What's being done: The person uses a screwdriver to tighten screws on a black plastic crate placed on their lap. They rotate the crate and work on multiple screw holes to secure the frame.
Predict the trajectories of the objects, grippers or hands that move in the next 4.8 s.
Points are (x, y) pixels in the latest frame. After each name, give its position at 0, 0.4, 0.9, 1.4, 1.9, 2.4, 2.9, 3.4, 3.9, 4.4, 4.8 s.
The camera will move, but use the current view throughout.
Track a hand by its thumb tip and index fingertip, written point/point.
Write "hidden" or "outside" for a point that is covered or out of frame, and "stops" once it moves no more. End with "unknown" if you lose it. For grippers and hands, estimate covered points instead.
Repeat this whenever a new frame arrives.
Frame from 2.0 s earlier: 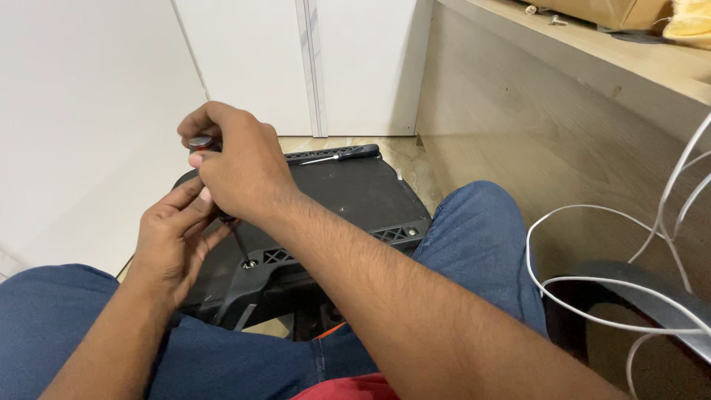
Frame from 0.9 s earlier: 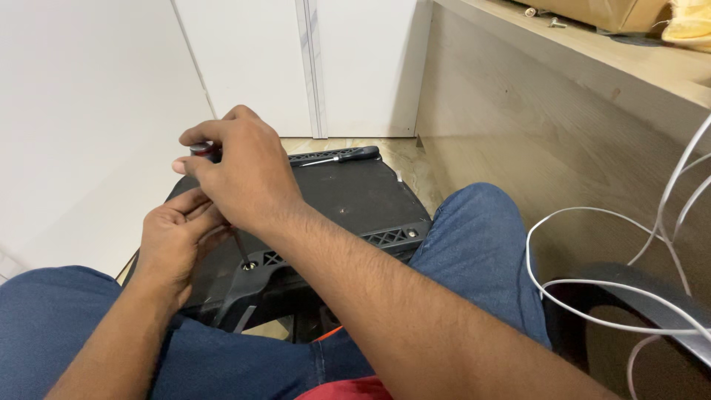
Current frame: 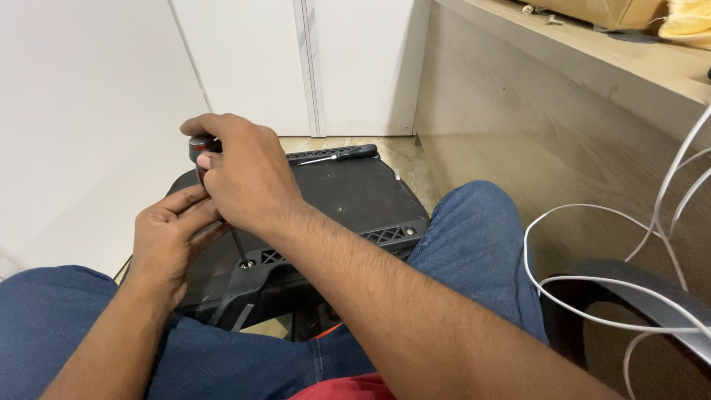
left hand: (219, 198)/(226, 186) (222, 200)/(226, 187) (214, 196)/(226, 190) (221, 200)/(229, 194) (217, 193)/(219, 176) (216, 192)/(212, 177) (201, 193)/(213, 176) (211, 195)/(202, 169) (209, 193)/(212, 175) (218, 194)/(224, 174) (219, 198)/(225, 176)
right hand: (204, 151)/(189, 132) (179, 158)/(193, 141) (177, 162)/(179, 139) (205, 152)/(181, 138) (204, 154)/(201, 120) (314, 275)/(313, 238) (316, 276)/(316, 243) (316, 275)/(316, 242) (314, 277)/(308, 239) (302, 285)/(299, 245) (303, 285)/(299, 246)

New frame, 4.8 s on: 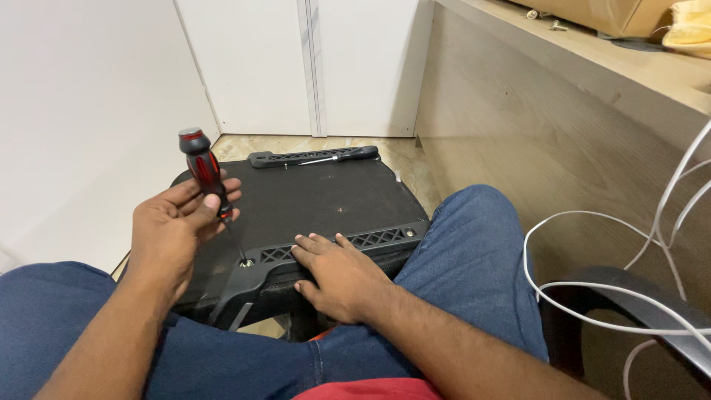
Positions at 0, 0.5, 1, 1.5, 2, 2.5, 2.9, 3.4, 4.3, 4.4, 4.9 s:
red and black screwdriver: (213, 189) (223, 188) (199, 191) (201, 190) (198, 188) (192, 191) (198, 189) (203, 190) (207, 189) (210, 188) (201, 188)
left hand: (217, 198)/(224, 176) (229, 199)/(224, 178) (193, 186)/(205, 163) (200, 188)/(212, 177) (209, 192)/(203, 179) (205, 184)/(206, 170) (185, 188)/(213, 171) (215, 194)/(205, 184) (205, 189)/(215, 179) (211, 192)/(214, 180) (183, 185)/(207, 170)

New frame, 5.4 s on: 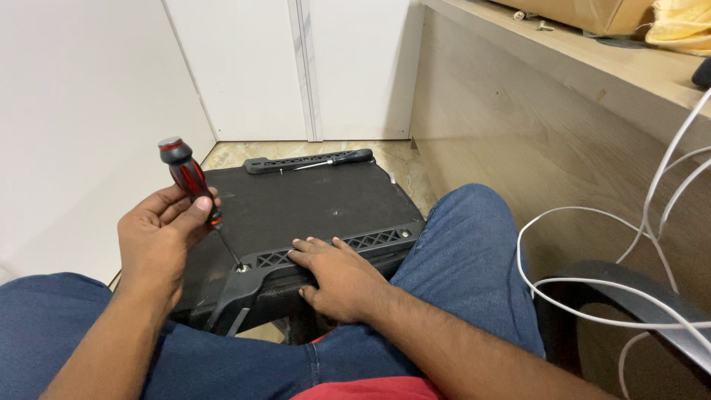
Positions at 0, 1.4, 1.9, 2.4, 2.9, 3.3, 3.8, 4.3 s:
left hand: (206, 202)/(201, 186) (191, 194)/(215, 181) (211, 200)/(211, 187) (212, 199)/(203, 188) (203, 198)/(205, 187) (199, 191)/(206, 186) (187, 197)/(205, 185) (205, 199)/(203, 189)

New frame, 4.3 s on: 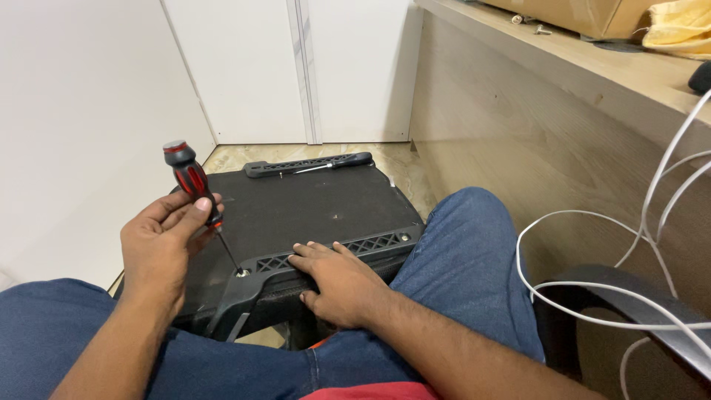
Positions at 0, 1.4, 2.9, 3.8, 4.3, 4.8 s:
red and black screwdriver: (203, 199) (192, 204) (185, 202) (192, 198) (190, 201) (183, 202)
left hand: (206, 204)/(204, 194) (216, 207)/(198, 204) (175, 191)/(201, 182) (202, 201)/(195, 196) (205, 199)/(186, 185) (163, 202)/(195, 183)
right hand: (307, 298)/(293, 256) (296, 242)/(308, 220) (314, 292)/(309, 259) stops

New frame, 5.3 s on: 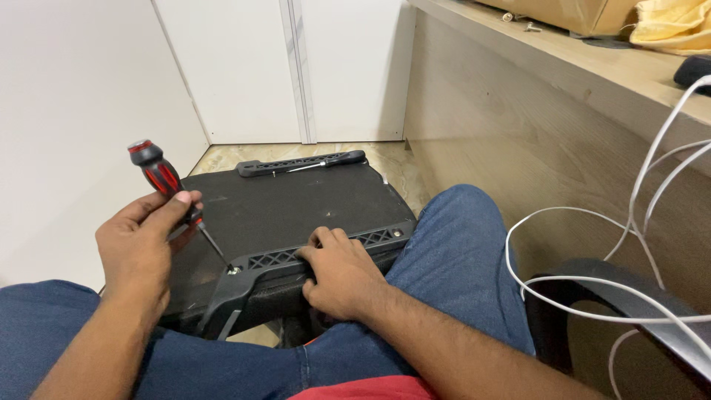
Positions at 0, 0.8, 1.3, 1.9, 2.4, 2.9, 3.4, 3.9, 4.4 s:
red and black screwdriver: (179, 198) (176, 200) (192, 198) (205, 189) (279, 184) (286, 176) (267, 183) (227, 207) (234, 213)
left hand: (183, 198)/(187, 196) (219, 239)/(219, 221) (230, 259)/(222, 250) (237, 266)/(223, 262) (227, 272)/(232, 265) (232, 267)/(231, 263) (233, 264)/(232, 264) (236, 267)/(230, 268) (236, 278)/(227, 277)
right hand: (311, 287)/(302, 255) (310, 285)/(300, 253) (183, 220)/(205, 117) (185, 188)/(176, 151) (271, 189)/(256, 145) (276, 169)/(285, 124) (263, 166)/(283, 137) (204, 186)/(224, 147) (218, 194)/(232, 148)

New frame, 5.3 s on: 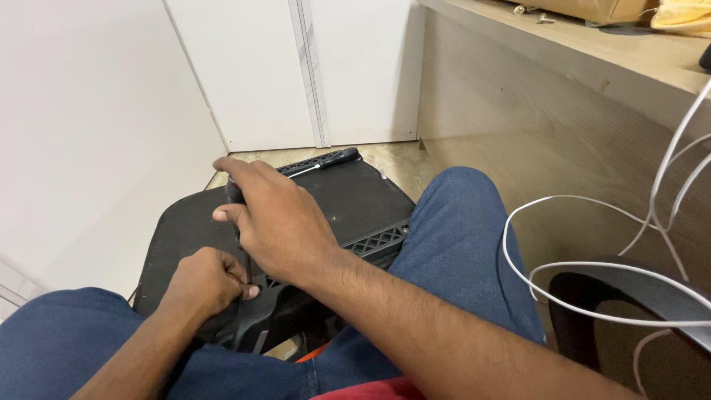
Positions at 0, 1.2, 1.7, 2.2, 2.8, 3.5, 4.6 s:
red and black screwdriver: (239, 224) (217, 228) (217, 229) (204, 231) (213, 229) (206, 228) (207, 232)
black chair seat with plastic brackets: (291, 238) (308, 221) stops
right hand: (216, 211)/(222, 163) (174, 204)/(179, 173) (162, 210)/(190, 176) (153, 208)/(173, 186) (165, 199)/(183, 178) (157, 202)/(175, 182) (154, 210)/(188, 186)

